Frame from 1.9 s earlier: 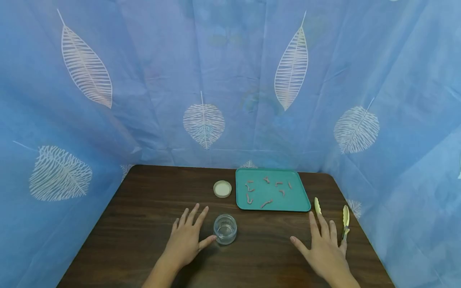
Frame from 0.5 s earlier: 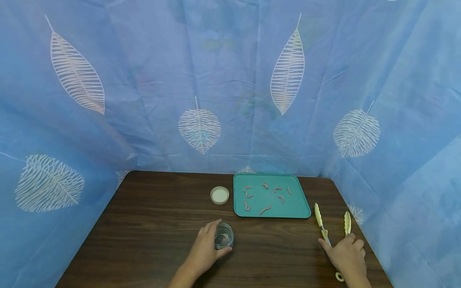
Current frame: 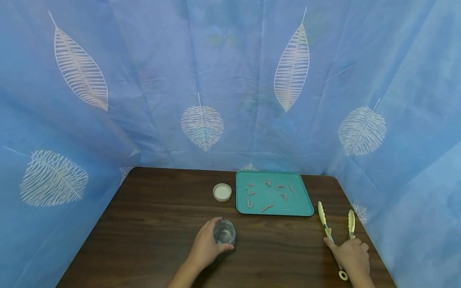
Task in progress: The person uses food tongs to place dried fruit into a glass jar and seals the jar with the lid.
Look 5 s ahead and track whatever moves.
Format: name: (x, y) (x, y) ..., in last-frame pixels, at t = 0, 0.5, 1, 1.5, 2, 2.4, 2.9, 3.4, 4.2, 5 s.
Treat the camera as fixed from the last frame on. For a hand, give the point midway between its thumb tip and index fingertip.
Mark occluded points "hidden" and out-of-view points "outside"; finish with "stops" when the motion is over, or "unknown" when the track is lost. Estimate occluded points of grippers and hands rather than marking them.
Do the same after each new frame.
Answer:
yellow-tipped metal food tongs: (339, 234) (340, 234) (330, 225) (312, 218) (303, 216) (302, 214) (301, 215) (300, 219) (290, 223) (278, 234)
short bent pink dried fruit strip: (284, 196) (284, 196) (284, 196) (284, 196) (284, 196) (285, 196) (284, 196) (282, 197) (269, 199) (250, 208)
right hand: (345, 246) (347, 244) (336, 228) (318, 222) (310, 220) (311, 219) (309, 221) (309, 226) (300, 233) (284, 241)

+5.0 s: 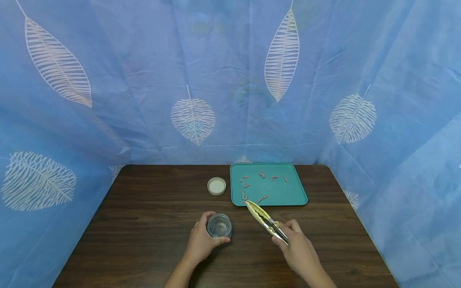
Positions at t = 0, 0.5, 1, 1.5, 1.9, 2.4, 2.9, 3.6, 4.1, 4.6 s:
yellow-tipped metal food tongs: (272, 226) (259, 233) (254, 237) (256, 236) (261, 233) (265, 232) (274, 218) (282, 208) stops
short bent pink dried fruit strip: (244, 201) (228, 212) (222, 217) (217, 230) stops
right hand: (278, 232) (268, 240) (263, 244) (265, 242) (270, 238) (273, 235) (284, 223) (289, 211) stops

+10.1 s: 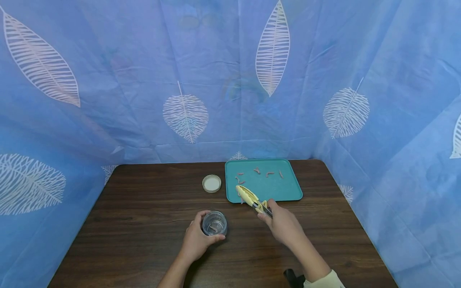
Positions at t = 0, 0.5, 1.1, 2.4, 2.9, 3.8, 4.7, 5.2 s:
yellow-tipped metal food tongs: (259, 206) (248, 216) (239, 228) (248, 218) (257, 209) (265, 203) (258, 204) (257, 205)
long pink dried fruit strip: (242, 199) (229, 209) (218, 222) stops
right hand: (267, 213) (256, 225) (246, 236) (255, 222) (265, 215) (273, 212) (267, 209) (266, 211)

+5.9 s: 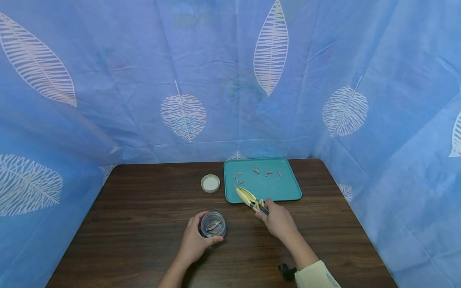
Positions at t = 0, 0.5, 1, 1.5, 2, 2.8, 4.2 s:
yellow-tipped metal food tongs: (258, 206) (255, 209) (251, 220) (244, 234) (242, 240) (255, 223) (259, 201)
hooked pink dried fruit strip: (236, 187) (232, 187) (224, 196) (214, 211) (213, 225) (213, 225) hidden
right hand: (266, 213) (263, 216) (261, 231) (255, 247) (254, 252) (265, 230) (268, 208)

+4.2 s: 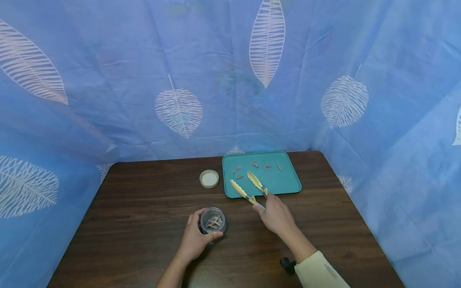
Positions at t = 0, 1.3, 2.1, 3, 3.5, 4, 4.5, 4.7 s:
yellow-tipped metal food tongs: (259, 196) (255, 191) (255, 193) (246, 215) (243, 226) (242, 238) (243, 237) (246, 237)
curved pink dried fruit strip: (238, 177) (239, 175) (237, 174) (221, 188) (216, 198) (212, 210) (214, 221) (214, 221)
right hand: (268, 202) (264, 197) (263, 199) (255, 223) (254, 236) (254, 247) (254, 247) (257, 244)

